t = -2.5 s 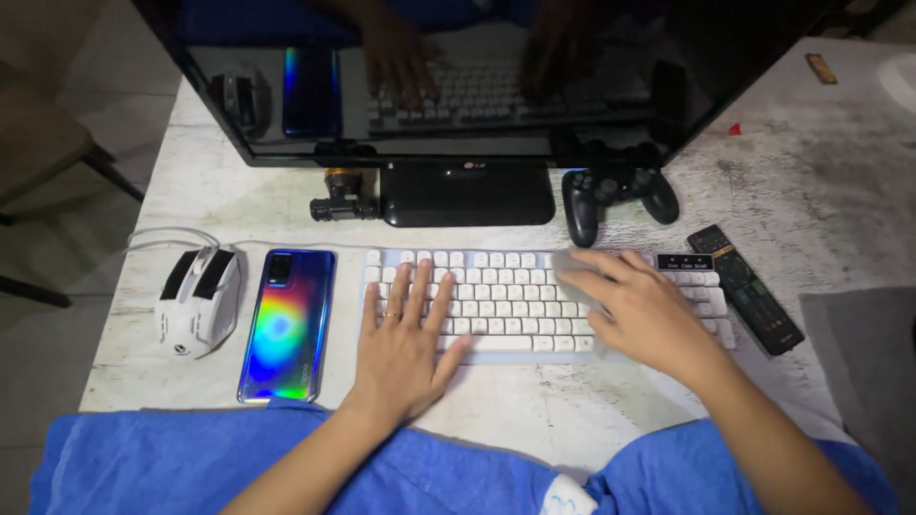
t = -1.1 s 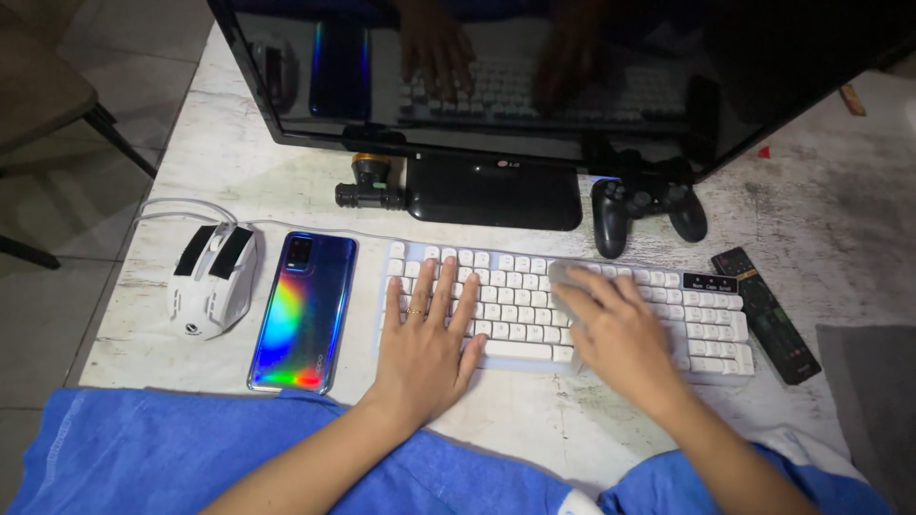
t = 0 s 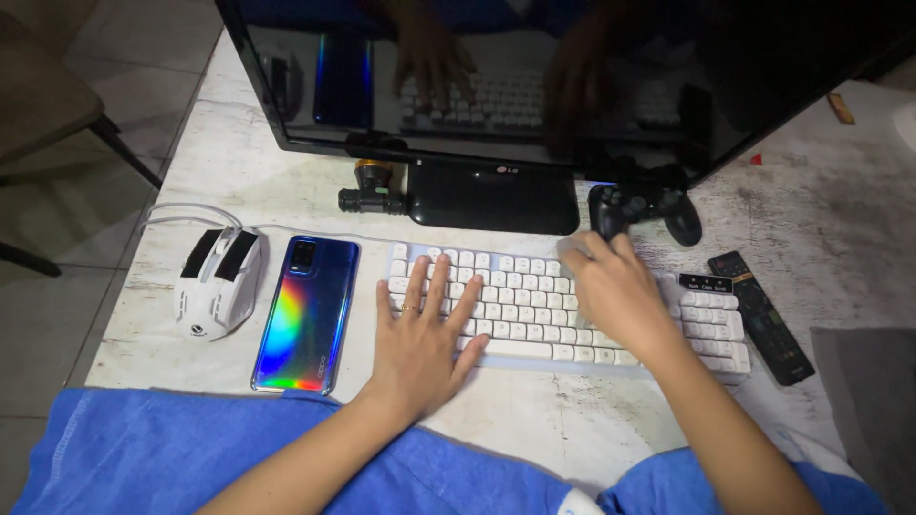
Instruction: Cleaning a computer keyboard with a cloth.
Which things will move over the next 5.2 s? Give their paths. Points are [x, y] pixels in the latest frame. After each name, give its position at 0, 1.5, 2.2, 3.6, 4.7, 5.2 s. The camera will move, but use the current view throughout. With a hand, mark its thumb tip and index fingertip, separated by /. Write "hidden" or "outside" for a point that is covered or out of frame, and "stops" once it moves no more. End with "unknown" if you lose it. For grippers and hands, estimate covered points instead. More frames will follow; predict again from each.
small gray cleaning cloth: [578, 260] [525, 324] [508, 323] [490, 354] [468, 349] [524, 355]
left hand: [483, 339]/[476, 276] [464, 366]/[385, 245] [467, 366]/[385, 251] [419, 293]/[406, 244] stops
right hand: [589, 283]/[567, 255] [555, 374]/[509, 344] [524, 369]/[493, 351] [479, 406]/[462, 395] [460, 403]/[439, 386] [514, 410]/[491, 388]

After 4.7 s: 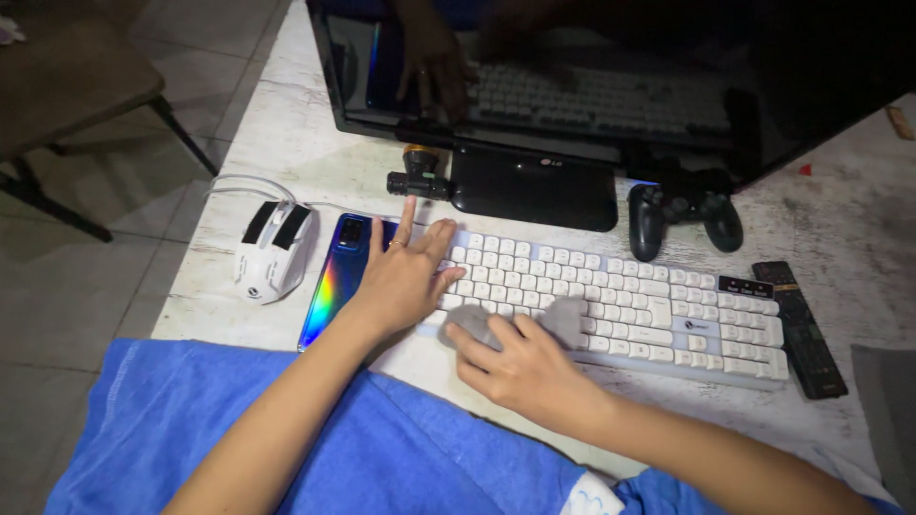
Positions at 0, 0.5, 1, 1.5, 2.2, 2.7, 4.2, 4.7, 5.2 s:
small gray cleaning cloth: [504, 326] [557, 336] [599, 350] [635, 363] [671, 373] [711, 388] [723, 331] [717, 335] [701, 317]
left hand: [460, 274]/[449, 222] [461, 275]/[450, 223] [464, 276]/[454, 224] [466, 280]/[466, 230] [577, 305]/[581, 275] [576, 305]/[582, 274] [619, 357]/[625, 283] [617, 357]/[626, 284] [622, 355]/[637, 290]
right hand: [492, 376]/[474, 359] [545, 387]/[524, 365] [588, 395]/[570, 374] [624, 410]/[606, 387] [656, 420]/[641, 398] [713, 437]/[684, 411] [717, 361]/[701, 314] [709, 368]/[694, 327] [699, 354]/[679, 309]

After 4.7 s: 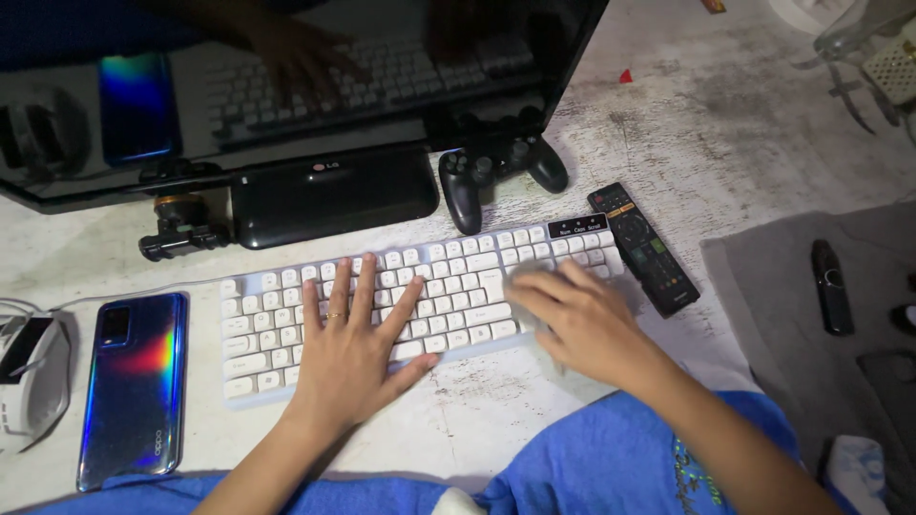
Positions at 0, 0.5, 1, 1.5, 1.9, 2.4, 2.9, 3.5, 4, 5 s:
white keyboard with black underside: [429, 308] [429, 308] [429, 308] [429, 308] [429, 308] [418, 304] [410, 250] [406, 248] [405, 278] [405, 281]
small gray cleaning cloth: [534, 293] [517, 278] [510, 290] [527, 281] [524, 288] [544, 268] [521, 189] [476, 223] [401, 291] [237, 392]
left hand: [435, 358]/[418, 279] [438, 356]/[429, 283] [434, 359]/[425, 283] [437, 365]/[420, 278] [438, 365]/[419, 277] [389, 349]/[380, 308] [305, 277]/[254, 261] [231, 275]/[204, 264] [227, 337]/[217, 338] [161, 359]/[225, 343]
right hand: [538, 329]/[508, 294] [527, 316]/[492, 279] [518, 332]/[480, 300] [514, 354]/[497, 287] [518, 346]/[505, 305] [532, 317]/[517, 279] [510, 233]/[503, 193] [464, 236]/[463, 201] [399, 324]/[394, 259] [262, 441]/[182, 423]

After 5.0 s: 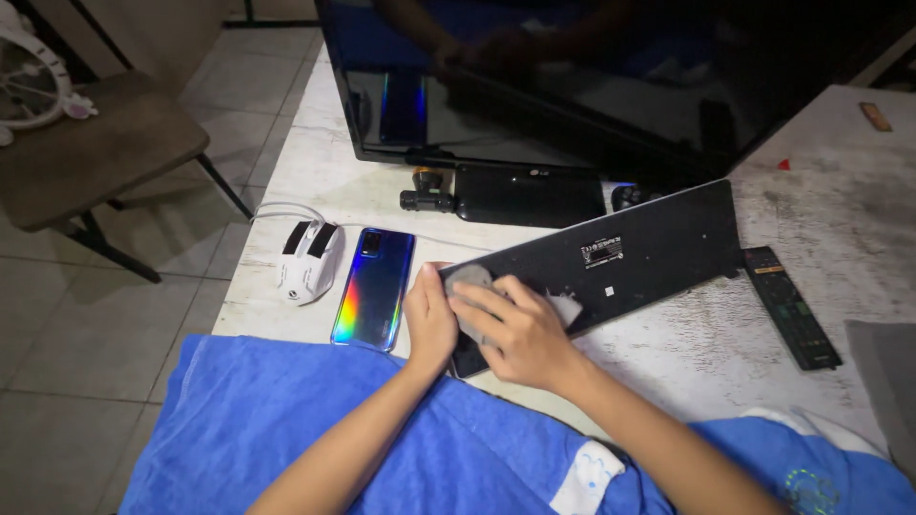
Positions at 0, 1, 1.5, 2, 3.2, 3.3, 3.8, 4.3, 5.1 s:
small gray cleaning cloth: [487, 298] [514, 316] [495, 338] [498, 343] [515, 329] [517, 324] [599, 309] [630, 292] [596, 316]
right hand: [486, 341]/[455, 303] [519, 355]/[485, 333] [500, 375]/[463, 357] [511, 390]/[470, 369] [513, 370]/[496, 354] [510, 360]/[492, 344] [599, 351]/[572, 319] [628, 322]/[612, 291] [603, 352]/[574, 330]

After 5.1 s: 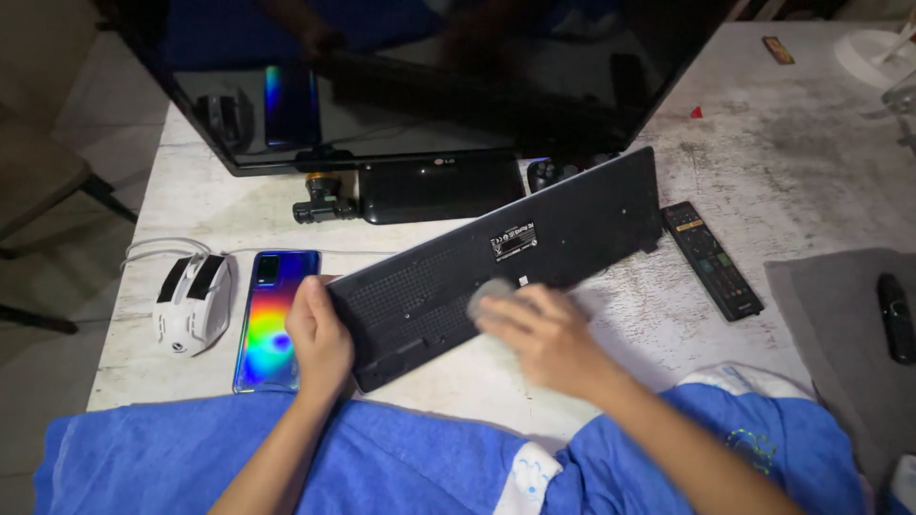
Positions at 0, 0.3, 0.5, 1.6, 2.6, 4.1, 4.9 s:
white keyboard with black underside: [499, 266] [501, 265] [499, 263] [494, 270] [495, 274] [478, 278] [480, 279]
small gray cleaning cloth: [505, 303] [512, 306] [531, 298] [467, 288] [553, 221] [617, 238] [637, 232]
left hand: [314, 281]/[340, 290] [313, 279]/[339, 291] [312, 279]/[338, 291] [309, 278]/[326, 300] [308, 280]/[331, 291] [288, 281]/[314, 293] [291, 282]/[316, 291]
right hand: [517, 339]/[485, 322] [532, 341]/[497, 321] [547, 336]/[511, 316] [469, 328]/[436, 314] [538, 239]/[525, 217] [605, 251]/[622, 234] [628, 244]/[637, 211]

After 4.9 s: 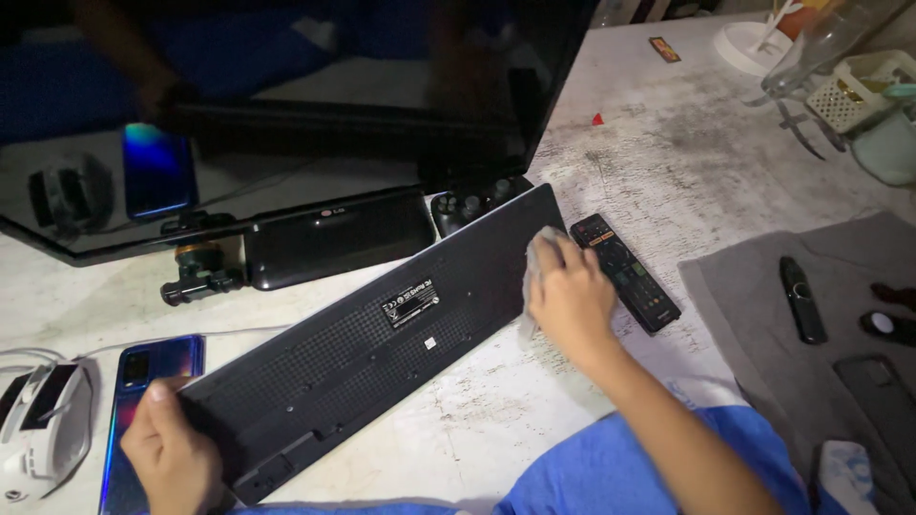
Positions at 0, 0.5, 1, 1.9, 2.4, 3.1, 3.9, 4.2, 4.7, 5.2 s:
small gray cleaning cloth: [542, 262] [551, 273] [556, 298] [558, 276] [545, 288] [540, 292] [547, 279] [485, 309] [447, 292] [425, 288]
left hand: [158, 389]/[199, 388] [153, 393]/[195, 390] [207, 383]/[198, 396] [210, 387]/[193, 405] [208, 386]/[188, 406] [209, 388]/[190, 403] [211, 384]/[195, 402] [210, 385]/[195, 401] [221, 381]/[202, 398] [182, 383]/[198, 399]
right hand: [536, 275]/[538, 240] [553, 277]/[556, 241] [567, 314]/[546, 273] [556, 302]/[535, 273] [543, 314]/[529, 302] [541, 325]/[523, 302] [545, 306]/[521, 281] [500, 352]/[474, 306] [452, 318]/[438, 271] [419, 303]/[409, 260]

